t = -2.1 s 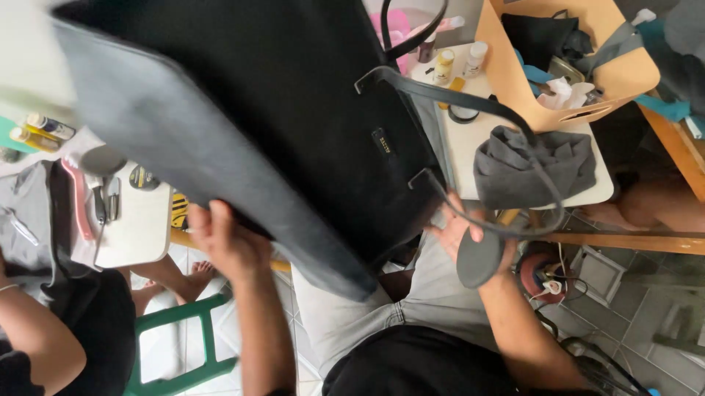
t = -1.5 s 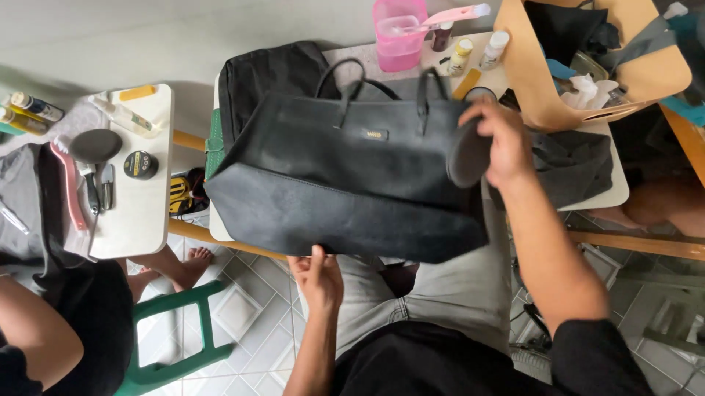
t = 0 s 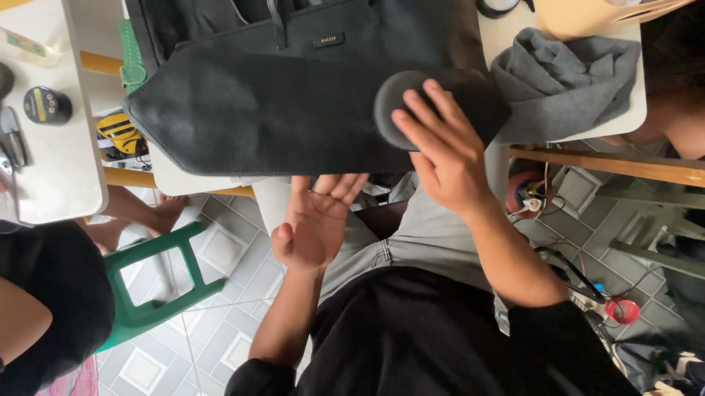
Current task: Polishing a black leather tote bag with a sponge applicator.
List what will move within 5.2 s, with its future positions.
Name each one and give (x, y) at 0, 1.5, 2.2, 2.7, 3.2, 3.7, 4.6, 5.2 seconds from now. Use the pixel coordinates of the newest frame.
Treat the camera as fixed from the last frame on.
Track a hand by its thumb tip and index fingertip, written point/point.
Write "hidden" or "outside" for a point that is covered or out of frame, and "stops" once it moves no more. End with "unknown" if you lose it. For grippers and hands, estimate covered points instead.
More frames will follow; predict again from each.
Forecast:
black leather tote bag: (314, 93) (341, 96) (332, 99) (347, 99) (349, 91) (337, 99) stops
round dark sponge applicator: (405, 108) (245, 150) (436, 72) (199, 134) (275, 139) (446, 102) (441, 111) (440, 108)
black fabric bag: (182, 24) (182, 24) (182, 24) (182, 24) (182, 24) (182, 24) outside outside
left hand: (285, 236)/(309, 156) (331, 210)/(341, 189) (339, 204)/(339, 178) (356, 206)/(347, 172) (345, 206)/(331, 174) (332, 238)/(339, 204) (159, 2)/(147, 2) outside
right hand: (413, 133)/(394, 114) (239, 174)/(206, 168) (427, 82)/(434, 63) (202, 135)/(181, 128) (267, 139)/(258, 146) (453, 108)/(440, 90) (448, 109)/(443, 94) (451, 113)/(446, 92)

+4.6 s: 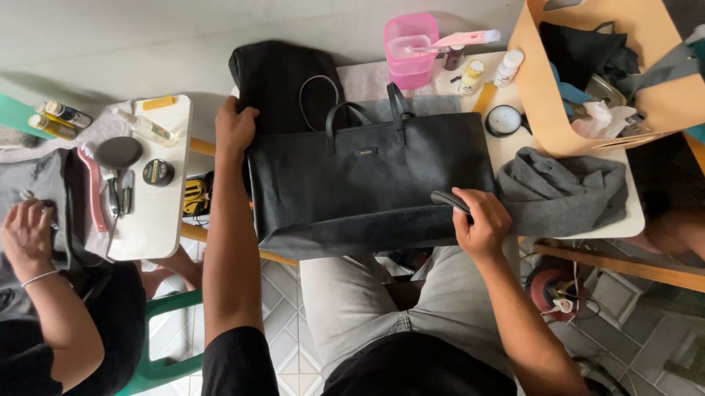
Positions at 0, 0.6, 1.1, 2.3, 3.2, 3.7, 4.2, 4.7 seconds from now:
round dark sponge applicator: (451, 201) (450, 199) (450, 199) (450, 198) (447, 199) (458, 207) (429, 164) (424, 174)
black fabric bag: (281, 88) (256, 55) (185, 39) (323, 173) (295, 87) (276, 105) stops
left hand: (254, 112)/(246, 111) (201, 31)/outside (89, 44)/(2, 3) (347, 209)/(341, 200) (276, 84)/(270, 73) (320, 258)/(274, 247) (337, 239)/(354, 237) (344, 243)/(360, 247)
right hand: (456, 201)/(452, 189) (459, 204)/(456, 188) (458, 202)/(454, 187) (455, 199)/(453, 186) (455, 204)/(454, 187) (467, 206)/(461, 196) (433, 182)/(420, 167) (432, 185)/(419, 174)

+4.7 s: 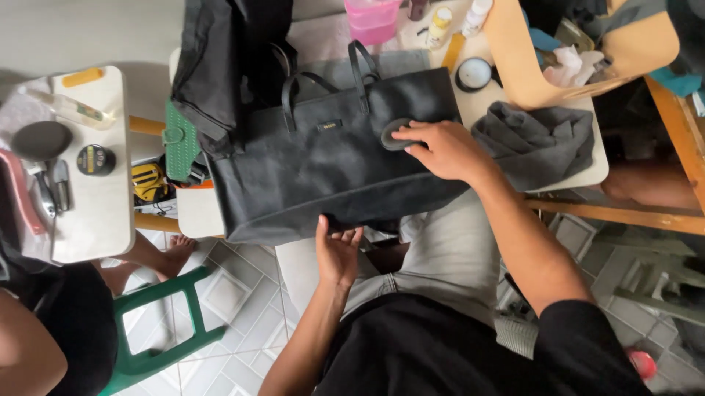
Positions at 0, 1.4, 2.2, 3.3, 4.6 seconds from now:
black leather tote bag: (336, 160) (337, 172) (337, 175) (339, 171) (343, 175)
round dark sponge applicator: (400, 134) (336, 134) (339, 163) (265, 210) (473, 171)
left hand: (322, 216)/(339, 218) (322, 227)/(338, 227) (320, 224)/(336, 222) (328, 218)/(337, 222) (353, 239)/(339, 218)
right hand: (410, 145)/(395, 135) (351, 137)/(334, 129) (347, 163)/(331, 160) (267, 221)/(252, 208) (484, 170)/(470, 157)

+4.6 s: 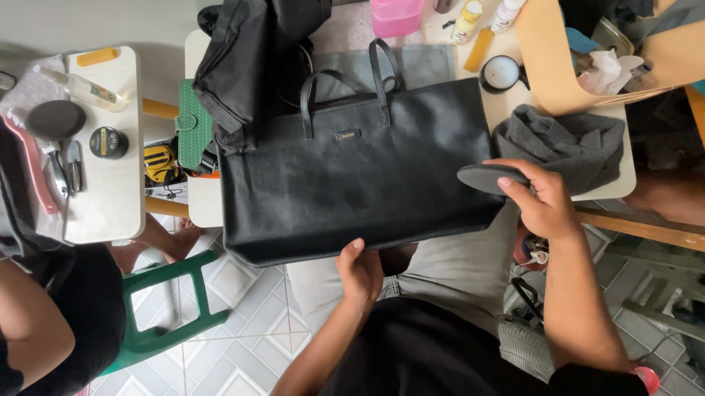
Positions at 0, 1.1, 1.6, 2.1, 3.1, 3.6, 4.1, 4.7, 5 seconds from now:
black leather tote bag: (358, 178) (370, 237) (349, 236) (335, 129) (330, 125) (337, 125) (347, 125) (339, 128) (338, 127)
round dark sponge applicator: (491, 178) (506, 187) (523, 181) (435, 104) (433, 155) (239, 112) (280, 199) (470, 190) (497, 216)
left hand: (361, 238)/(348, 216) (372, 305)/(360, 264) (384, 331)/(411, 334) (344, 193)/(347, 183) (290, 198)/(334, 168) (282, 208)/(327, 165) (305, 207)/(331, 177) (319, 196)/(335, 172) (315, 195)/(335, 170)
right hand: (502, 177)/(489, 164) (531, 179)/(518, 171) (559, 172)/(546, 149) (446, 90)/(436, 84) (427, 178)/(423, 151) (244, 137)/(218, 117) (295, 199)/(271, 210) (482, 187)/(472, 180) (518, 210)/(498, 191)

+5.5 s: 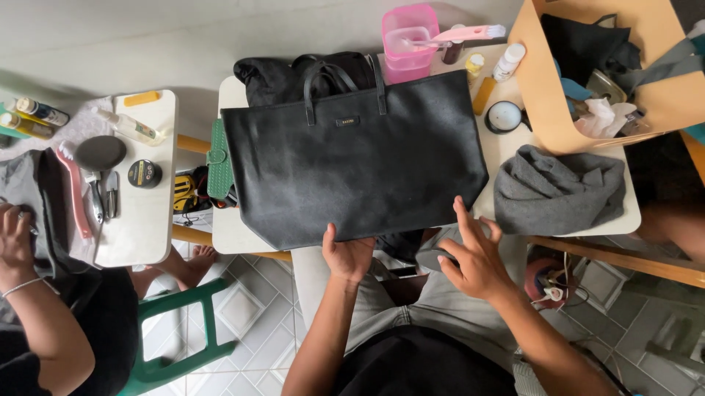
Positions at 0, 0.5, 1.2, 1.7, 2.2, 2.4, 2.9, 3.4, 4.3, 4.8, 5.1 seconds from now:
round dark sponge applicator: (438, 257) (470, 264) (453, 270) (446, 266) (439, 187) (381, 220) (430, 184) (409, 153) (418, 142) (385, 174) (337, 145)
left hand: (330, 223)/(349, 202) (332, 225)/(347, 203) (332, 224)/(351, 204) (331, 226)/(349, 205) (333, 221)/(351, 202) (330, 217)/(354, 204) (333, 219)/(351, 203) (333, 219)/(354, 203) (330, 218)/(346, 202) (310, 225)/(348, 201) (334, 227)/(349, 205)
right hand: (441, 254)/(445, 249) (475, 257)/(474, 257) (455, 262)/(464, 264) (444, 255)/(451, 253) (437, 210)/(429, 189) (394, 238)/(374, 232) (431, 205)/(413, 178) (407, 173)/(398, 147) (427, 155)/(412, 136) (400, 182)/(388, 163) (332, 168)/(325, 141)

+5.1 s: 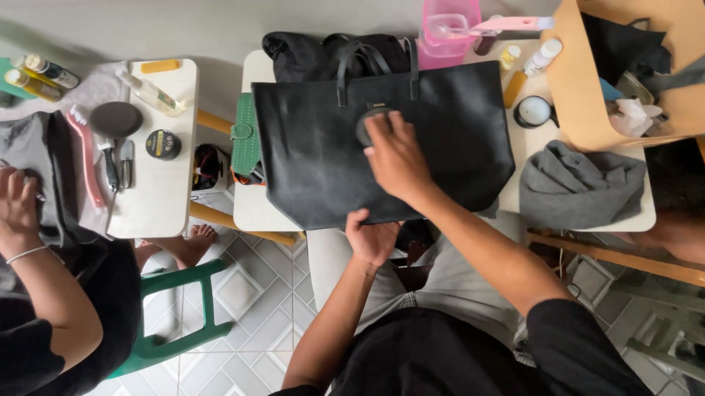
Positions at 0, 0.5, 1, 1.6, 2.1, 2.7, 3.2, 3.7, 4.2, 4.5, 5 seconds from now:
round dark sponge applicator: (374, 125) (287, 118) (460, 117) (414, 177) (430, 144) stops
dark gray cloth: (582, 185) (582, 185) (582, 185) (582, 185) (582, 185) (583, 205) (502, 237) (479, 246) (450, 229) (498, 255) (491, 234)
left hand: (364, 208)/(380, 187) (377, 214)/(390, 192) (376, 217)/(391, 194) (392, 224)/(391, 205) (394, 255)/(408, 237) (517, 240)/(527, 220) (478, 265)/(529, 244) (501, 236)/(510, 197) (440, 210)/(449, 229) (490, 280)/(486, 190) (474, 237)/(474, 240)
right hand: (367, 149)/(364, 120) (300, 135)/(273, 113) (468, 133)/(456, 109) (415, 195)/(404, 168) (444, 201)/(449, 154) (634, 222)/(625, 225) (511, 259)/(532, 210) (481, 243)/(490, 211) (451, 266)/(454, 243) (550, 281)/(524, 245) (498, 262)/(533, 201)

